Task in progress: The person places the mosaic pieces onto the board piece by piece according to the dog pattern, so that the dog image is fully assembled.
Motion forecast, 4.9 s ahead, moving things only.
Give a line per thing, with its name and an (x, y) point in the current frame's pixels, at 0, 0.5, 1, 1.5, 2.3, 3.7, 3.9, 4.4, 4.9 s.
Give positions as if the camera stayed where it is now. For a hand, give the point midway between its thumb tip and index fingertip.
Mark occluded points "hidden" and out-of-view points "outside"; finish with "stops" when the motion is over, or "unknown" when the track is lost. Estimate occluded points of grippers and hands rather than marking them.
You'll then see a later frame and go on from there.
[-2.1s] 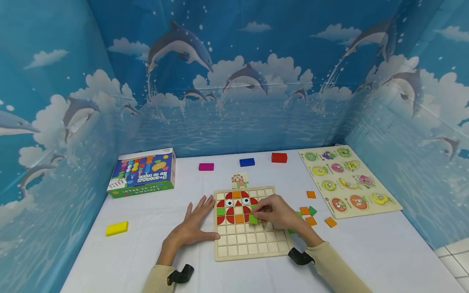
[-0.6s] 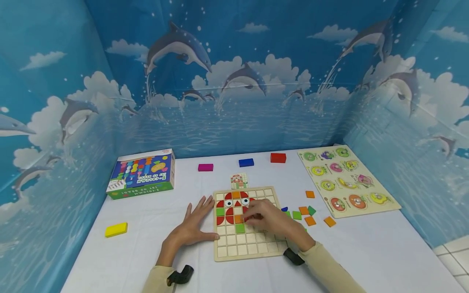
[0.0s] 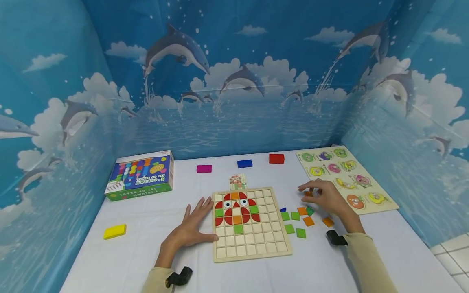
orange square tile: (309, 194) (308, 194) (307, 196) (296, 195) (250, 227) stops
right hand: (307, 195) (318, 195) (316, 198) (305, 194) (257, 225) (270, 210) (284, 204) (304, 209) (308, 212)

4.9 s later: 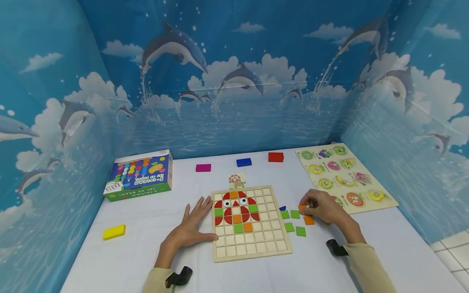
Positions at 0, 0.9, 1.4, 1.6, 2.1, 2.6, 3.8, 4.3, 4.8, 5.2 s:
orange square tile: (303, 209) (263, 224) (257, 226) stops
dark green quarter-circle tile: (310, 210) (310, 210) (310, 210) (310, 210) (310, 210) hidden (275, 215) (270, 224) stops
right hand: (307, 210) (268, 220) (261, 224) (261, 225) (272, 215) (312, 205) (281, 215) (275, 218) (273, 224) (273, 220)

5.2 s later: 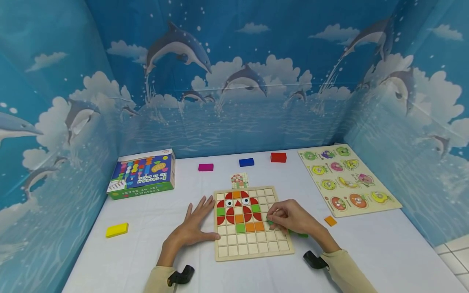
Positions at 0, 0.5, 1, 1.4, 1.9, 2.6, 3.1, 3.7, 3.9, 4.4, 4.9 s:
right hand: (275, 221) (274, 222) (276, 224) (277, 228) (277, 228) (283, 218) (285, 215) (283, 209) (281, 210) (283, 205) (315, 208)

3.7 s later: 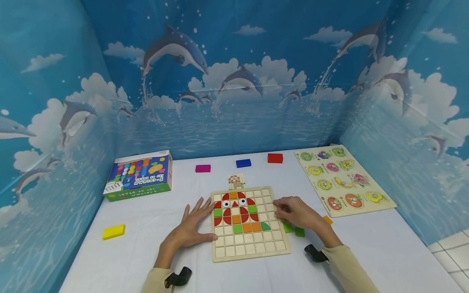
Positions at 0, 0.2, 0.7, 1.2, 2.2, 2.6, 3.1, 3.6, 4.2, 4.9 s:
small blue semicircle tile: hidden hidden hidden (281, 208) (281, 207) (278, 212) (274, 225) stops
right hand: (280, 209) (277, 210) (279, 205) (311, 208) (290, 208) (287, 212) (280, 223) (279, 223) (283, 219) (280, 228)

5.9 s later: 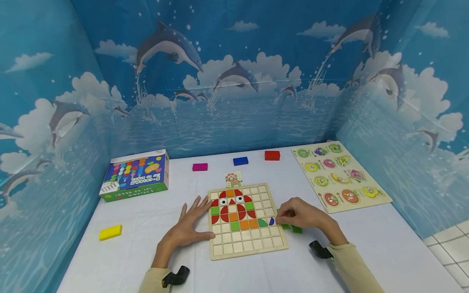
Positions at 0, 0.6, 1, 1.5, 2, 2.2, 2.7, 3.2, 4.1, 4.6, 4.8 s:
light green square tile: (290, 213) (290, 213) (290, 213) (290, 213) (291, 208) (270, 213) (238, 236) stops
right hand: (283, 223) (281, 220) (285, 216) (296, 212) (296, 209) (276, 213) (244, 235) (242, 236) (275, 215) (306, 214) (311, 215)

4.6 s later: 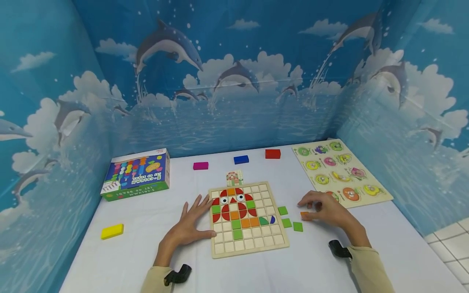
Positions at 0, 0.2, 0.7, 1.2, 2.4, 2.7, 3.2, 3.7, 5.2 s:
orange square tile: (306, 216) (306, 216) (306, 214) (285, 214) (247, 233) stops
orange square tile: (326, 215) (326, 215) (326, 215) (326, 215) (326, 215) (326, 215) (326, 215) hidden (295, 218)
right hand: (307, 212) (312, 214) (314, 214) (293, 213) (253, 232) (253, 234) (255, 233) (294, 214) (300, 215)

